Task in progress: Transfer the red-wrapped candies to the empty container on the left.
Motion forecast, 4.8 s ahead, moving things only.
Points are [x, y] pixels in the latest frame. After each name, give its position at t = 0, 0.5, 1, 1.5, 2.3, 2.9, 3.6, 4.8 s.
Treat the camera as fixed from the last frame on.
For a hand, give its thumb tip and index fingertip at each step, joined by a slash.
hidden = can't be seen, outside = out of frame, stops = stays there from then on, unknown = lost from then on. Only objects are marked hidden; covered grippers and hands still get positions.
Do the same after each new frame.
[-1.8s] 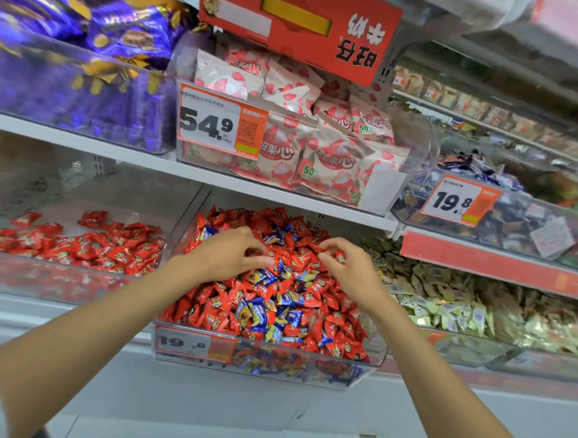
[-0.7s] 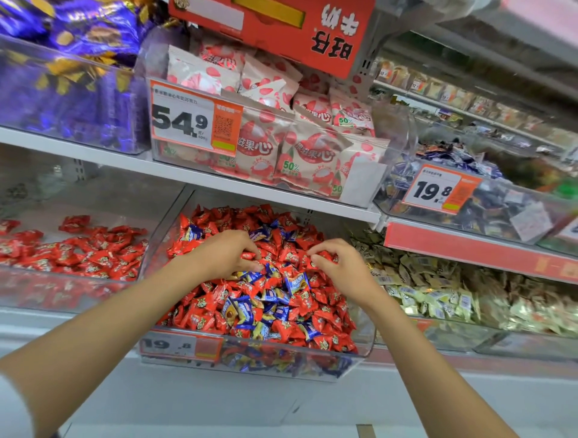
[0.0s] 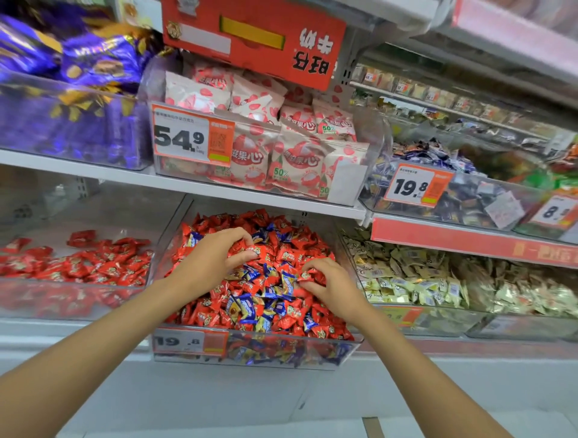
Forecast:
handful of red-wrapped candies: [240, 247] [231, 239] [58, 205] hidden hidden hidden hidden hidden
handful of red-wrapped candies: [312, 276] [288, 257] [156, 228] hidden hidden hidden hidden hidden
handful of red-wrapped candies: hidden hidden hidden hidden hidden hidden [230, 288] [201, 239]
handful of red-wrapped candies: hidden hidden hidden hidden hidden hidden [307, 293] [274, 255]
left hand: [256, 255]/[252, 249] [243, 242]/[239, 238] [74, 209]/[65, 209] [74, 246]/[75, 233] [238, 285]/[236, 275] [237, 273]/[234, 265] [240, 290]/[244, 279] [217, 246]/[215, 241]
right hand: [300, 283]/[300, 272] [275, 263]/[274, 252] [141, 242]/[135, 228] [110, 244]/[114, 219] [270, 282]/[264, 269] [308, 262]/[289, 258] [292, 300]/[294, 297] [258, 257]/[255, 253]

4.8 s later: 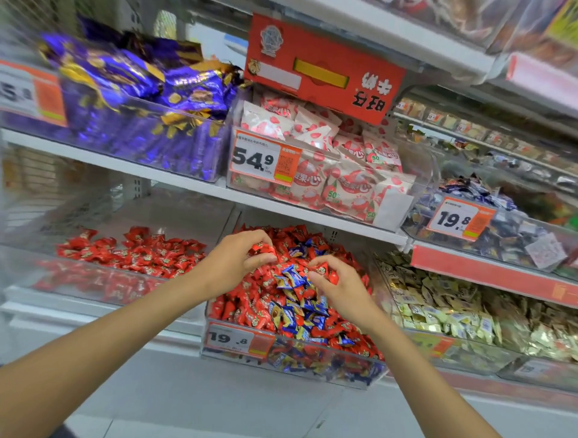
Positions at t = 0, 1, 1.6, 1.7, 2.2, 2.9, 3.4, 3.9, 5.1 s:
handful of red-wrapped candies: hidden hidden hidden hidden hidden [304, 274] [294, 256] [166, 217] hidden
handful of red-wrapped candies: hidden hidden hidden hidden [361, 278] [361, 275] [350, 277] [254, 250] hidden
left hand: [277, 257]/[273, 253] [233, 249]/[236, 237] [309, 272]/[309, 244] [308, 271]/[306, 250] [311, 263]/[307, 256] [307, 281]/[311, 268] [303, 261]/[302, 252] [179, 223]/[166, 227] [296, 291]/[297, 258]
right hand: [309, 272]/[306, 268] [286, 270]/[284, 264] [330, 290]/[342, 269] [327, 290]/[336, 271] [348, 277]/[352, 276] [348, 280]/[353, 274] [339, 281]/[339, 270] [240, 259]/[239, 245] [336, 285]/[332, 272]

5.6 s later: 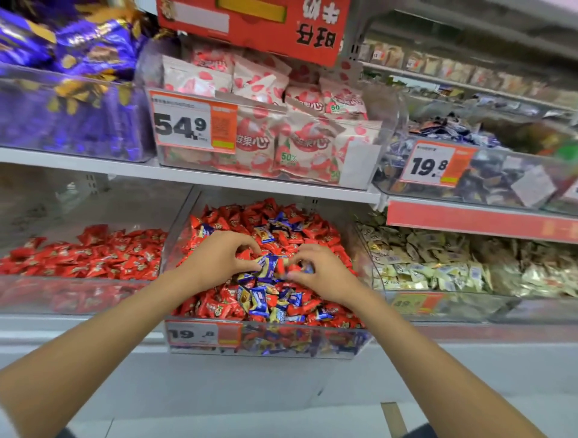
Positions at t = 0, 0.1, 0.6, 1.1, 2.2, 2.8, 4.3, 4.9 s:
handful of red-wrapped candies: hidden hidden hidden hidden [244, 228] [250, 246] [233, 296] [223, 240]
handful of red-wrapped candies: hidden hidden hidden hidden [310, 242] [286, 242] [314, 287] [315, 252]
left hand: [262, 269]/[260, 256] [258, 264]/[258, 246] [235, 257]/[239, 236] [251, 259]/[254, 234] [249, 232]/[253, 221] [261, 254]/[257, 238] [236, 305]/[248, 295] [242, 246]/[233, 246]
right hand: [284, 274]/[286, 266] [308, 254]/[308, 250] [257, 282]/[260, 262] [297, 243]/[292, 234] [313, 230]/[297, 229] [275, 254]/[271, 232] [300, 301]/[295, 278] [303, 257]/[298, 249]

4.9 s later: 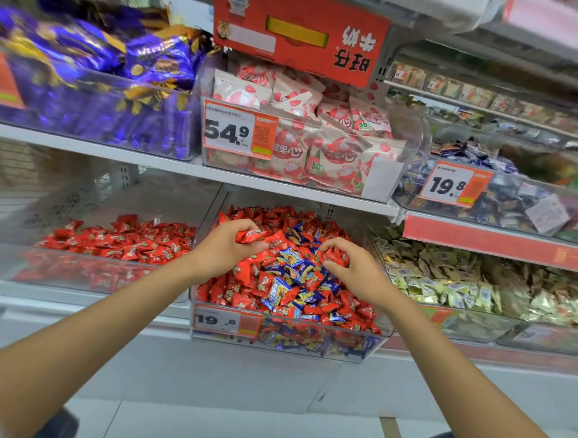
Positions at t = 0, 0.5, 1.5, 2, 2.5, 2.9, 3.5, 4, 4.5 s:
handful of red-wrapped candies: [253, 238] [149, 201] hidden hidden hidden hidden hidden hidden hidden
handful of red-wrapped candies: [334, 257] [223, 224] hidden hidden hidden hidden hidden hidden hidden
handful of red-wrapped candies: hidden hidden hidden [269, 265] [220, 213] [199, 208] [143, 213] hidden hidden
handful of red-wrapped candies: hidden hidden hidden hidden [268, 250] [254, 247] [259, 228] hidden hidden
left hand: [269, 245]/[261, 245] [161, 201]/[157, 203] [264, 273]/[269, 240] [274, 281]/[274, 250] [242, 206]/[239, 219] [218, 194]/[223, 212] [168, 203]/[166, 221] [118, 198]/[125, 205] [212, 239]/[215, 218]
right hand: [323, 261]/[318, 253] [208, 230]/[202, 217] [314, 264]/[305, 258] [315, 261]/[305, 255] [259, 255]/[259, 235] [247, 252]/[244, 244] [250, 229]/[246, 222] [131, 227]/[138, 210] [239, 220]/[247, 208]

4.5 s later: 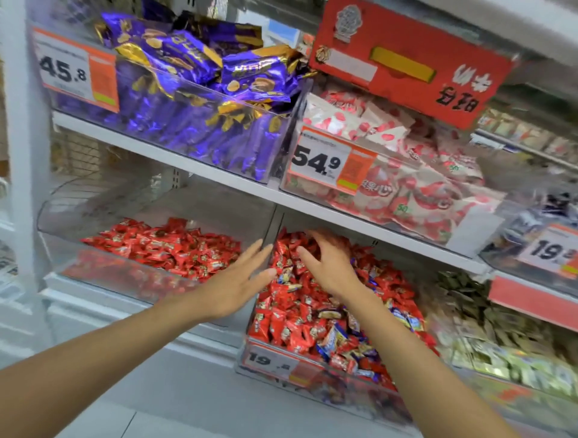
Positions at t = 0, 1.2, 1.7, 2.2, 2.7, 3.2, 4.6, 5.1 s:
handful of red-wrapped candies: hidden hidden [330, 275] [335, 292] [335, 280] [332, 295] [169, 216] hidden
handful of red-wrapped candies: hidden hidden [386, 294] [411, 301] [399, 305] [358, 304] [237, 233] hidden
left hand: [278, 271]/[273, 242] [342, 297]/[349, 261] [353, 285]/[337, 277] [352, 308]/[351, 279] [348, 292]/[343, 283] [345, 311]/[348, 287] [182, 228]/[180, 219] [196, 257]/[194, 229]
right hand: [297, 247]/[304, 233] [359, 306]/[365, 270] [382, 299]/[379, 276] [407, 306]/[395, 285] [385, 299]/[385, 303] [343, 317]/[347, 299] [233, 243]/[222, 227] [247, 251]/[245, 231]

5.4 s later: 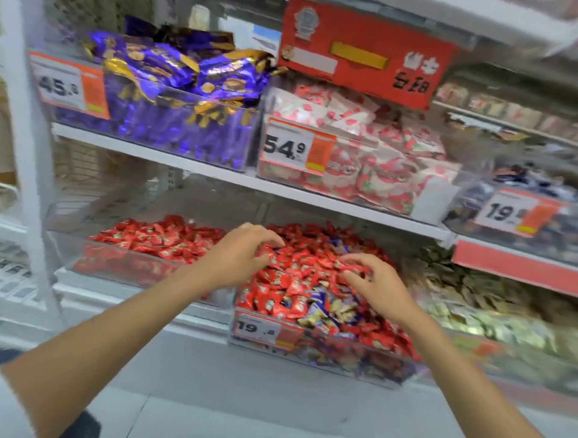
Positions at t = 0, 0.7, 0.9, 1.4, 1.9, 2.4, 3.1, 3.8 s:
handful of red-wrapped candies: hidden hidden hidden [300, 252] [302, 255] [288, 239] [151, 216] hidden
handful of red-wrapped candies: hidden hidden hidden [325, 263] [361, 257] [354, 263] [199, 227] hidden
left hand: [267, 254]/[284, 245] [310, 288]/[310, 270] [308, 273]/[309, 265] [308, 258]/[309, 240] [310, 264]/[307, 257] [306, 247]/[302, 245] [171, 225]/[164, 215] [308, 276]/[311, 262]
right hand: [342, 274]/[337, 262] [371, 292]/[367, 289] [368, 285]/[370, 287] [313, 273]/[316, 254] [350, 258]/[352, 255] [338, 264]/[335, 259] [191, 235]/[194, 220] [359, 268]/[352, 258]

